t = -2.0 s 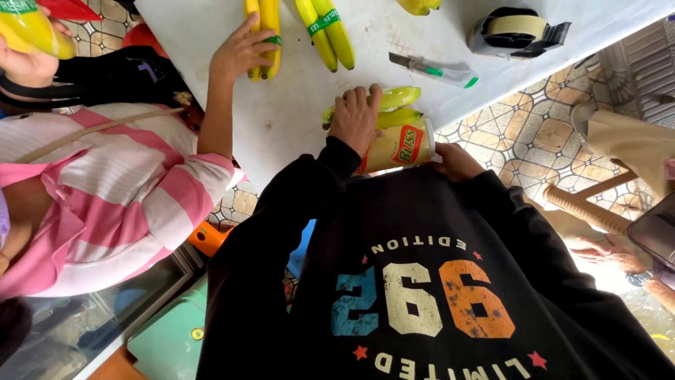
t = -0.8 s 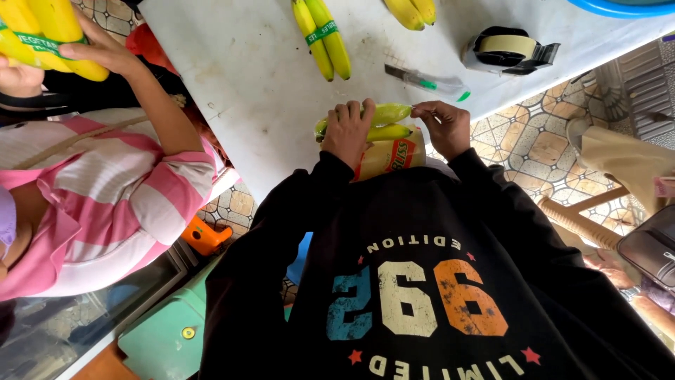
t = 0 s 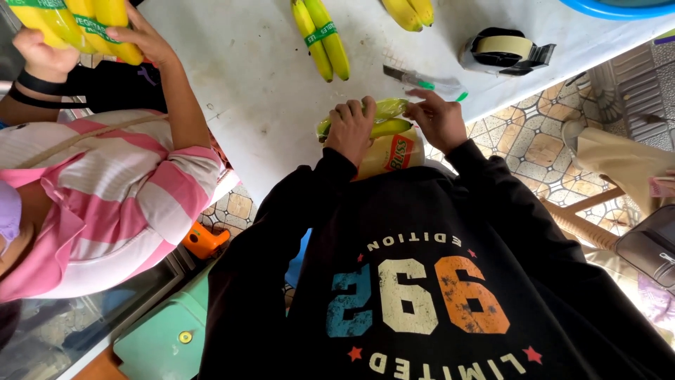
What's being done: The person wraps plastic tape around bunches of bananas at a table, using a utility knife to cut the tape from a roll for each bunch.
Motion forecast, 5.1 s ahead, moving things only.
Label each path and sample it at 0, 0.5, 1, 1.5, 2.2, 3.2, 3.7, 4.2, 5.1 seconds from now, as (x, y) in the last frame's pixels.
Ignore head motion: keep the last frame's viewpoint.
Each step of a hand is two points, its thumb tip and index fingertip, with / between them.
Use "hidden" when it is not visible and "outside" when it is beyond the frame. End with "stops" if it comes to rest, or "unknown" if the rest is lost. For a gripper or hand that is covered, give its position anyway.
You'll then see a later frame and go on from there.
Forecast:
banana bunch with green tape band: (369, 119) (367, 118) (366, 117) (367, 118) (372, 121) (356, 133) stops
left hand: (369, 139)/(362, 102) (369, 138)/(361, 101) (367, 139)/(362, 100) (367, 137)/(362, 100) (372, 142)/(365, 104) (309, 138)/(314, 134) (315, 155)/(314, 143) (320, 149)/(324, 142) (333, 166)/(320, 160)
right hand: (408, 105)/(405, 93) (410, 107)/(407, 111) (401, 107)/(402, 108) (398, 108)/(414, 97) (376, 144)/(369, 104) (375, 148)/(372, 112) (376, 144)/(374, 111) stops

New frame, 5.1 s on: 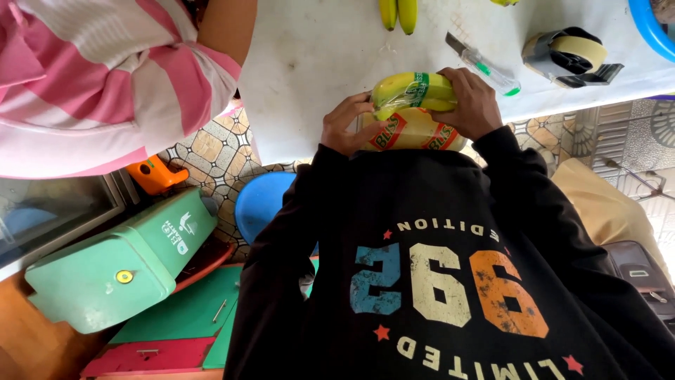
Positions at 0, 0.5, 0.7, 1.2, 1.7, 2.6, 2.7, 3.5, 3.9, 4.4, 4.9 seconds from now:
banana bunch with green tape band: (417, 93) (417, 90) (415, 89) (415, 98) (423, 96) (433, 90) (434, 90) (427, 94) stops
left hand: (386, 123)/(373, 112) (379, 108)/(371, 109) (378, 108)/(366, 89) (380, 125)/(383, 87) (410, 110)/(413, 95) (413, 98)/(428, 72) (411, 90)/(433, 65) (433, 89)/(444, 77) stops
right hand: (429, 110)/(441, 75) (428, 109)/(441, 74) (427, 108)/(441, 74) (422, 109)/(443, 81) (426, 107)/(443, 84) (437, 151)/(444, 137) (438, 152)/(446, 137) (470, 94)/(479, 68) (472, 97)/(467, 106) (461, 108)/(461, 105) (492, 106)/(505, 75)

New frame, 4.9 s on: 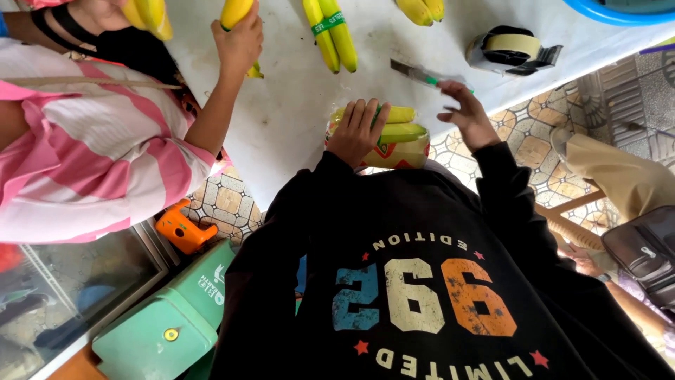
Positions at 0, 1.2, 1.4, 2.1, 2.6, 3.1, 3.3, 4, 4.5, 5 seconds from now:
banana bunch with green tape band: (378, 123) (364, 133) (364, 134) (364, 143) (367, 144) (368, 137) (360, 136) (382, 127) stops
left hand: (376, 116)/(385, 104) (325, 108)/(325, 116) (319, 110)/(320, 119) (324, 120)/(339, 115) (339, 133)/(341, 125) (335, 124)/(337, 119) (319, 118)/(331, 107) (367, 147)/(366, 124) (370, 149)/(377, 129) (376, 124)/(383, 121)
right hand: (439, 118)/(443, 89) (377, 155)/(373, 114) (376, 152)/(374, 115) (373, 162)/(379, 122) (374, 163)/(378, 122) (371, 153)/(378, 118) (365, 155)/(373, 118) (390, 146)/(425, 102) (412, 157)/(422, 144) (417, 171)/(429, 152)

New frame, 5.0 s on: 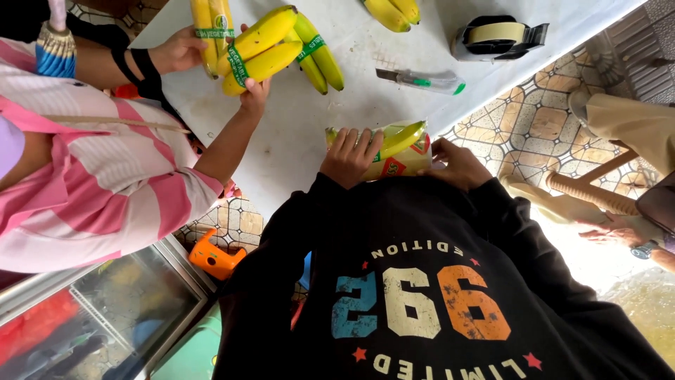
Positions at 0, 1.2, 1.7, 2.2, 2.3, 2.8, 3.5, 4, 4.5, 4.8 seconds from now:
banana bunch with green tape band: (380, 141) (377, 122) (378, 125) (383, 124) (380, 124) (380, 129) (381, 133) (381, 140) stops
left hand: (371, 138)/(378, 134) (367, 134)/(370, 118) (365, 140)/(368, 119) (369, 140)/(372, 119) (368, 142)/(371, 121) (371, 143)/(371, 122) (375, 146)/(371, 125) (386, 157)/(376, 134) (374, 131)/(379, 131) (373, 138)/(382, 130)
right hand: (422, 175)/(431, 153) (408, 137)/(414, 105) (416, 105)/(415, 93) (427, 100)/(424, 97) (433, 97)/(430, 87) (419, 94)/(416, 98) (421, 99)/(416, 111) (420, 105)/(416, 110) (399, 160)/(394, 107) (393, 146)/(386, 125)

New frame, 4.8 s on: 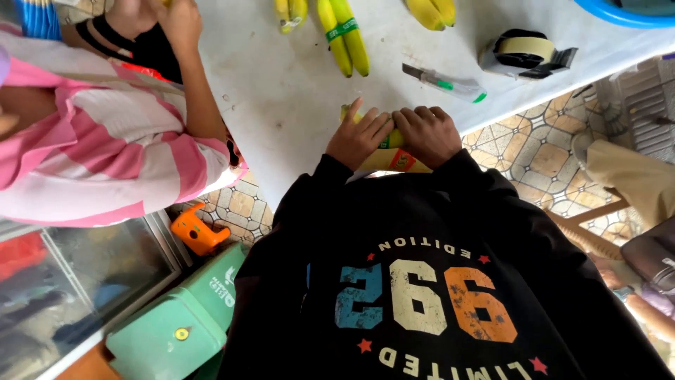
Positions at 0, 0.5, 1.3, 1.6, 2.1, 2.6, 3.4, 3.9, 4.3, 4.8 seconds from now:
banana bunch with green tape band: (390, 130) (381, 135) (381, 140) (379, 146) (377, 152) (388, 141) (385, 151) (384, 138) (384, 133) (384, 132)
left hand: (384, 126)/(394, 119) (349, 125)/(354, 112) (336, 125)/(341, 121) (351, 137)/(359, 130) (353, 133)/(358, 130) (317, 131)/(321, 127) (361, 133)/(364, 135) (350, 111)/(354, 111) (345, 114)/(351, 113) (349, 125)/(356, 119)
right hand: (400, 140)/(398, 117) (398, 131)/(391, 120) (394, 132)/(387, 122) (392, 137)/(388, 127) (392, 140)/(387, 133) (403, 131)/(400, 124) (399, 138)/(394, 131) (400, 135)/(401, 122) stops

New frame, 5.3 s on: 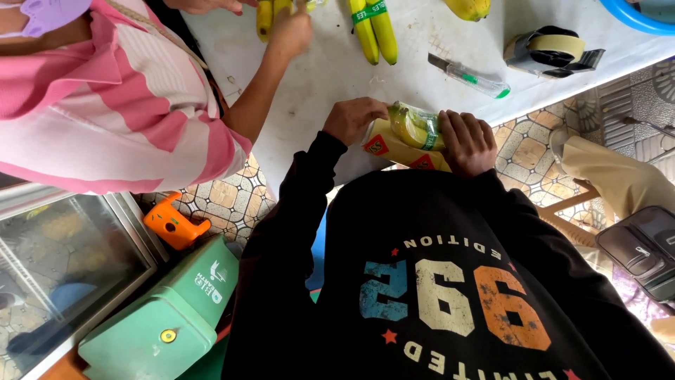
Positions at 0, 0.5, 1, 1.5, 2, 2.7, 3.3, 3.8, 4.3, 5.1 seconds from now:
banana bunch with green tape band: (421, 128) (420, 133) (420, 132) (417, 135) (409, 132) stops
left hand: (384, 113)/(388, 116) (392, 108)/(392, 108) (396, 111)/(399, 103) (398, 108)/(401, 100) (394, 115)/(400, 97) (387, 106)/(398, 98) (382, 99)/(389, 101) (385, 103)/(390, 100) (386, 102)/(392, 100) (384, 110)/(398, 96)
right hand: (428, 136)/(442, 115) (441, 133)/(440, 120) (433, 135)/(442, 120) (426, 164)/(432, 111) (411, 159)/(416, 110) (409, 158)/(413, 109) (412, 156)/(414, 108) (412, 157)/(415, 109) (413, 162)/(415, 110) (414, 156)/(417, 104)

